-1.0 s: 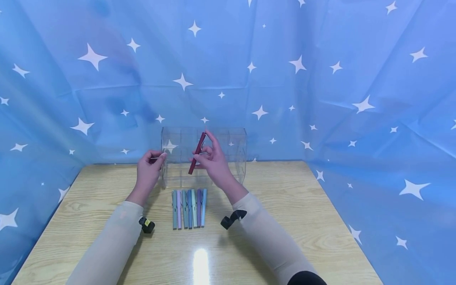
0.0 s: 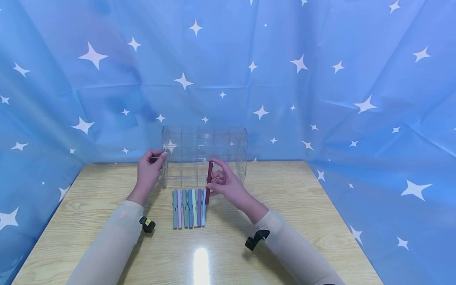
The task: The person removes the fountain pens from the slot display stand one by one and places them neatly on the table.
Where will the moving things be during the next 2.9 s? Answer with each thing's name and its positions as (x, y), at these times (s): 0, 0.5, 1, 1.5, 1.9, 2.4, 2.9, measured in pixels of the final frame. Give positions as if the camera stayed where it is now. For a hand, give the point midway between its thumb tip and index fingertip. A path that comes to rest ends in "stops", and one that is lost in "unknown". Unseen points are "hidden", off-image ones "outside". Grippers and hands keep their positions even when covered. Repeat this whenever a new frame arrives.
dark red fountain pen: (209, 183) (210, 196) (209, 202) (208, 205) stops
right hand: (215, 172) (216, 184) (214, 192) (213, 196) stops

